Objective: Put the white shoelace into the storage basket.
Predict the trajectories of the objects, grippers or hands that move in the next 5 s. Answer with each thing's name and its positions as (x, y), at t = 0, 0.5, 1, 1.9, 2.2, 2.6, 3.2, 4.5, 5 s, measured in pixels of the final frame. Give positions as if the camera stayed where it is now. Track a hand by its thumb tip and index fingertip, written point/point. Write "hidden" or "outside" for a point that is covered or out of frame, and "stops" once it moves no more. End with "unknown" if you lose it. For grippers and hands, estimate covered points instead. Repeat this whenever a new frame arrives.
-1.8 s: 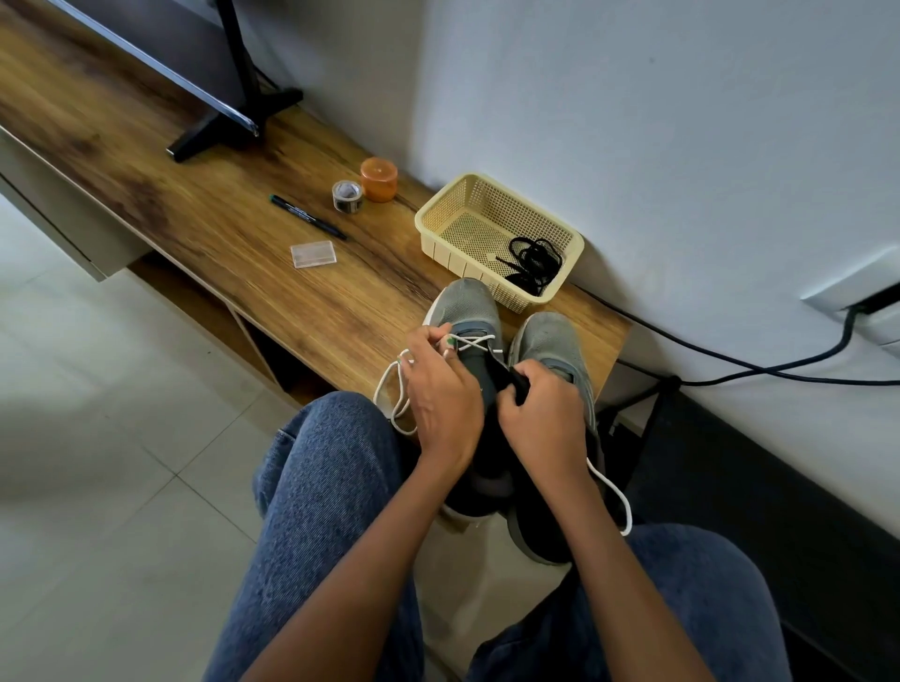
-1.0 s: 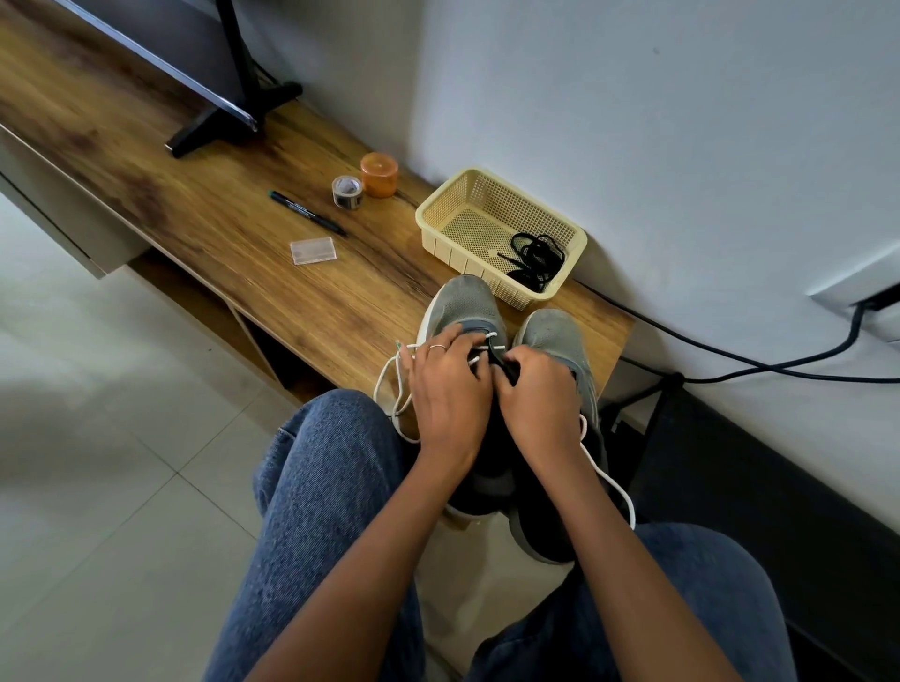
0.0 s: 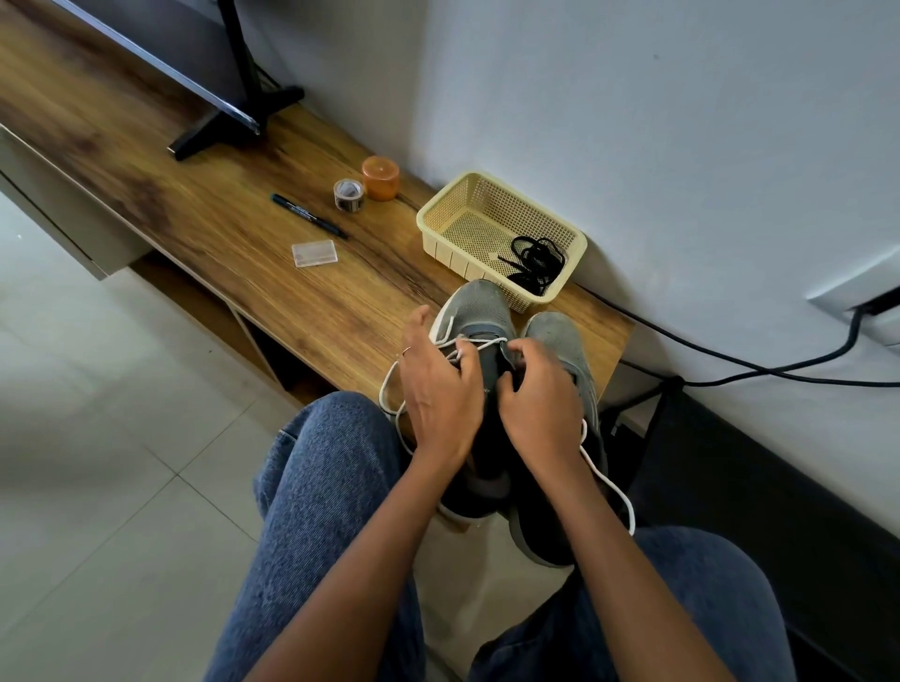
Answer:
white shoelace: (461, 345) (464, 350) (495, 337) (505, 341) (477, 349) (497, 338) (470, 349) (470, 338) (478, 338)
left hand: (462, 336)/(433, 307) (467, 360)/(456, 328) (459, 364)/(447, 325) (460, 364)/(438, 321) (466, 358)/(433, 321) (463, 363)/(433, 321) (461, 357)/(437, 322) (460, 354)/(449, 327) (456, 355)/(461, 335)
right hand: (508, 367)/(510, 338) (479, 344)/(481, 343) (526, 332)/(524, 317) (558, 330)/(562, 320) (481, 353)/(476, 342) (530, 341)/(525, 341) (482, 349)/(477, 344) (479, 348)/(479, 342) (492, 354)/(496, 361)

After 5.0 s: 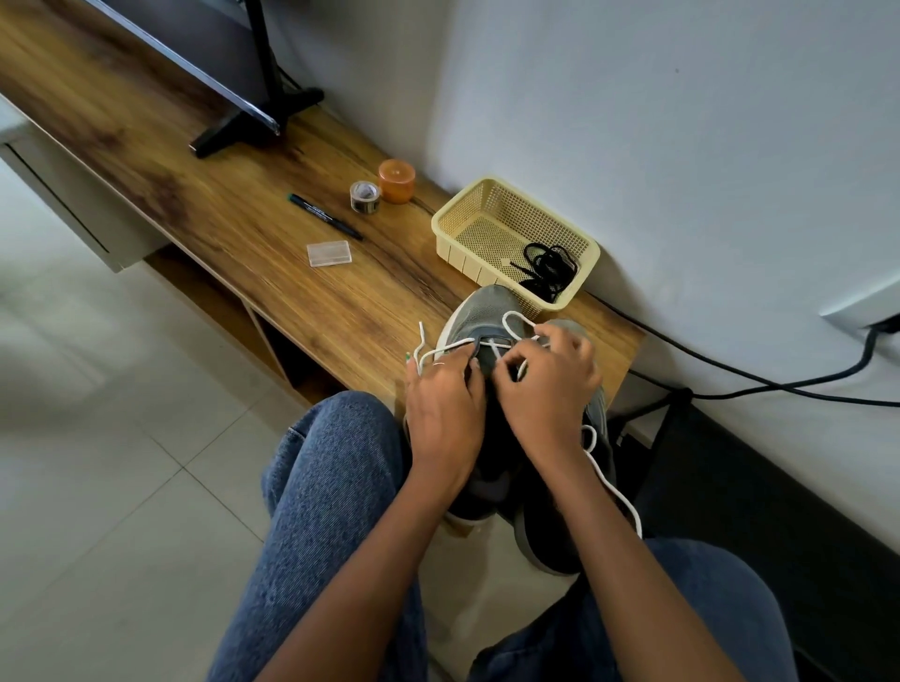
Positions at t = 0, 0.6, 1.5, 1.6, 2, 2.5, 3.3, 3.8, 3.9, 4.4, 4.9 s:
white shoelace: (489, 343) (512, 336) (506, 340) (506, 340) (507, 344) (489, 333) (502, 342) (503, 349) (504, 349) (496, 336) (488, 324)
left hand: (467, 359)/(472, 340) (497, 350)/(498, 337) (468, 330)/(464, 333) (471, 331)/(470, 330) (498, 340)/(493, 335) (451, 319)/(457, 313) (482, 337)/(487, 338) (498, 345)/(504, 324) (495, 351)/(505, 340) (472, 327)/(477, 327) (485, 320)/(479, 319)
right hand: (503, 360)/(506, 367) (514, 364)/(517, 373) (531, 377)/(539, 403) (530, 377)/(540, 403) (532, 378)/(539, 402) (533, 373)/(533, 397) (533, 376)/(535, 398) (527, 379)/(527, 393) (527, 386)/(526, 397) (529, 385)/(531, 386) (528, 385)/(528, 382)

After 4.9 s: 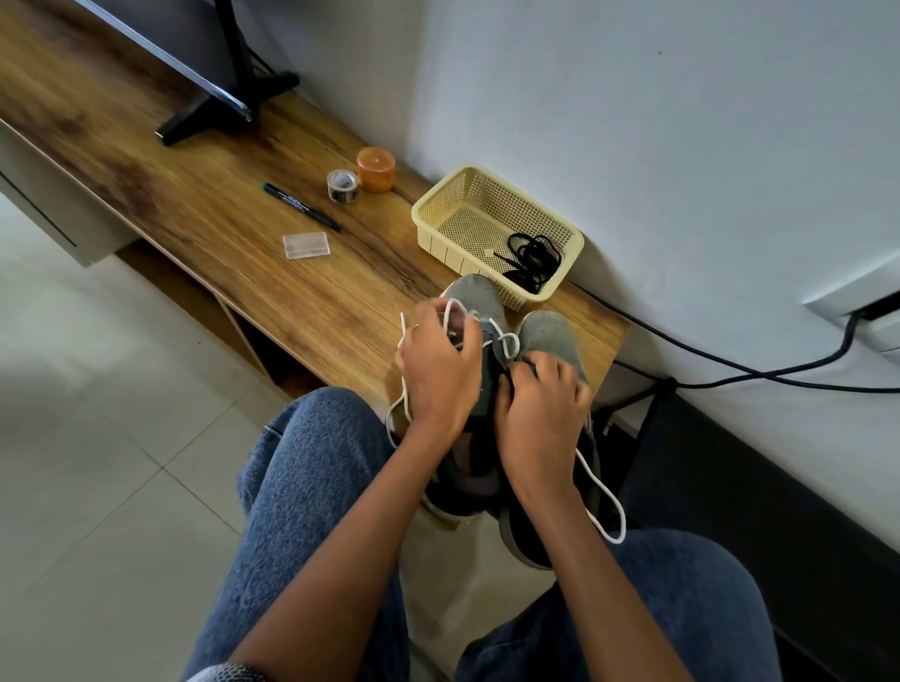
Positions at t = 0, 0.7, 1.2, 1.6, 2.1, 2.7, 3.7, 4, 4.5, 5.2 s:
white shoelace: (470, 316) (480, 322) (412, 319) (491, 334) (494, 354) (525, 355) (458, 351) (451, 352) (470, 352) (473, 347)
left hand: (467, 312)/(460, 310) (473, 330)/(463, 333) (387, 317)/(381, 308) (483, 338)/(479, 318) (458, 341)/(460, 337) (536, 355)/(532, 341) (460, 394)/(420, 329) (463, 395)/(416, 331) (443, 381)/(429, 327) (450, 379)/(437, 335)
right hand: (511, 377)/(512, 374) (510, 380)/(512, 378) (512, 379)/(513, 378) (511, 383)/(513, 381) (509, 382)/(512, 379) (514, 377)/(517, 368) (461, 346)/(467, 361) (453, 330)/(455, 333) (491, 340)/(478, 335) (474, 334)/(475, 326)

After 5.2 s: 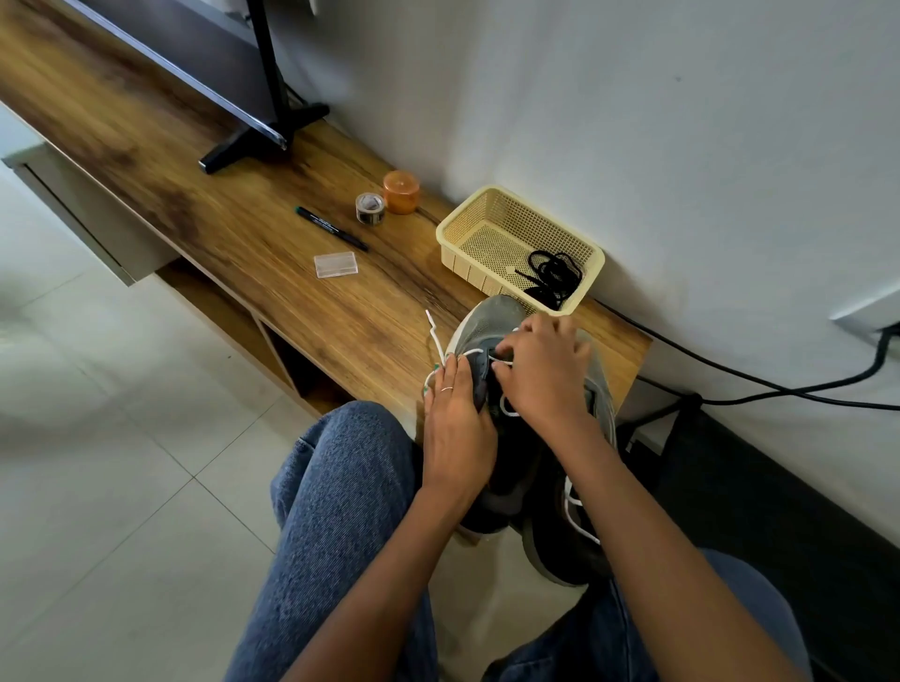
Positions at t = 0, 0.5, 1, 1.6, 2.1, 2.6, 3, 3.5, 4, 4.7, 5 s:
white shoelace: (496, 363) (501, 378) (496, 400) (493, 376) (493, 404) (486, 364) (499, 426) (493, 376) (498, 398) (500, 420) (525, 408)
left hand: (474, 394)/(461, 351) (465, 394)/(449, 345) (469, 393)/(454, 346) (471, 392)/(452, 346) (474, 392)/(458, 349) (467, 393)/(461, 352) (469, 389)/(455, 348) (465, 398)/(453, 347) (466, 391)/(460, 354) (476, 390)/(463, 351) (500, 389)/(497, 334)
right hand: (497, 350)/(498, 342) (511, 377)/(508, 377) (499, 355)/(503, 357) (487, 368)/(497, 364) (508, 378)/(506, 385) (491, 358)/(492, 358) (500, 435)/(502, 440) (495, 365)/(497, 360) (498, 394)/(505, 403) (493, 413)/(498, 422) (528, 404)/(528, 409)

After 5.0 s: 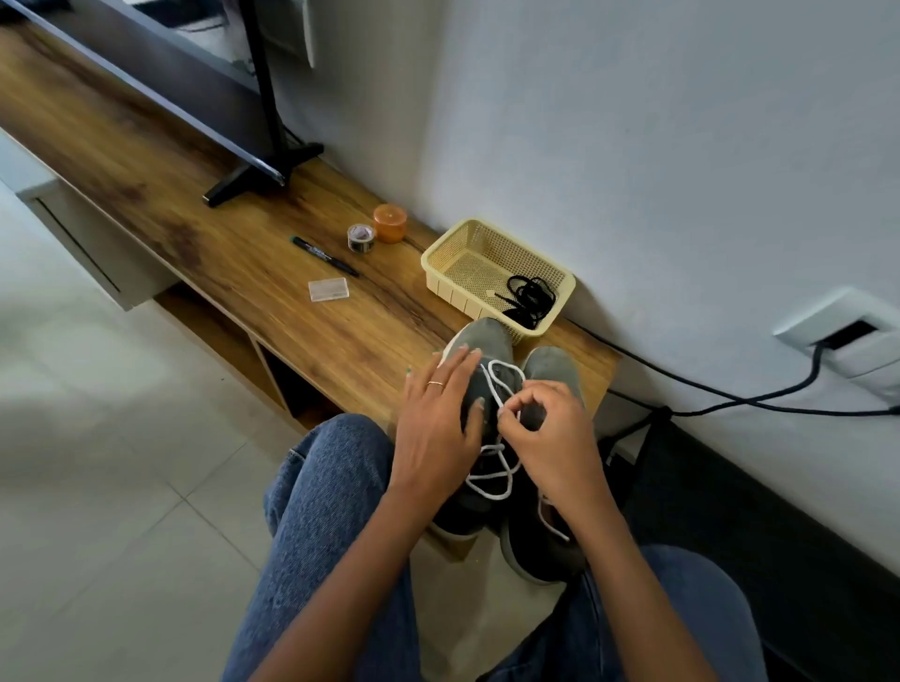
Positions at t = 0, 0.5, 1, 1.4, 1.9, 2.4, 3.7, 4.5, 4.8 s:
white shoelace: (499, 415) (542, 437) (616, 490) (599, 505) (644, 511) (616, 450) (606, 457) (624, 472) (587, 440)
left hand: (477, 398)/(474, 349) (533, 443)/(560, 450) (664, 482)/(703, 415) (558, 491)/(622, 494) (652, 449)/(708, 486) (604, 441)/(640, 479) (598, 404)/(669, 446) (628, 432)/(691, 485) (574, 389)/(638, 401)
right hand: (502, 412)/(502, 416) (556, 427)/(548, 423) (591, 489)/(578, 534) (625, 527)/(619, 564) (679, 434)/(637, 461) (614, 478)/(601, 502) (667, 434)/(638, 478) (689, 428)/(669, 476) (570, 489)/(560, 542)

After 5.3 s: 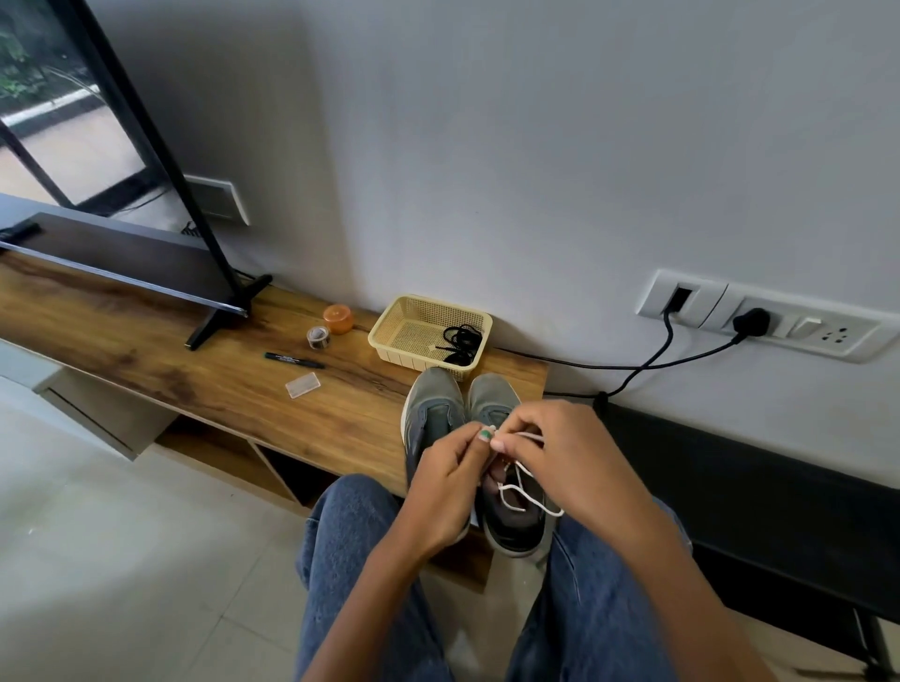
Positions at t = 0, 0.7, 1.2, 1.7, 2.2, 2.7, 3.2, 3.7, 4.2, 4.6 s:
white shoelace: (491, 436) (488, 455) (482, 458) (488, 458) (485, 456) (475, 452) (460, 441) (462, 451) (433, 409) (425, 349)
left hand: (493, 426)/(507, 461) (471, 420)/(497, 438) (473, 417)/(489, 441) (486, 419)/(498, 467) (476, 412)/(499, 448) (462, 413)/(485, 447) (456, 405)/(480, 440) (439, 409)/(473, 440) (418, 380)/(441, 409) (402, 327)/(423, 352)
right hand: (488, 433)/(492, 444) (490, 443)/(478, 443) (479, 440)/(471, 436) (490, 448)/(483, 455) (492, 459)/(483, 460) (456, 457)/(470, 454) (463, 439)/(463, 418) (478, 421)/(482, 415) (431, 393)/(431, 391) (429, 339)/(434, 337)

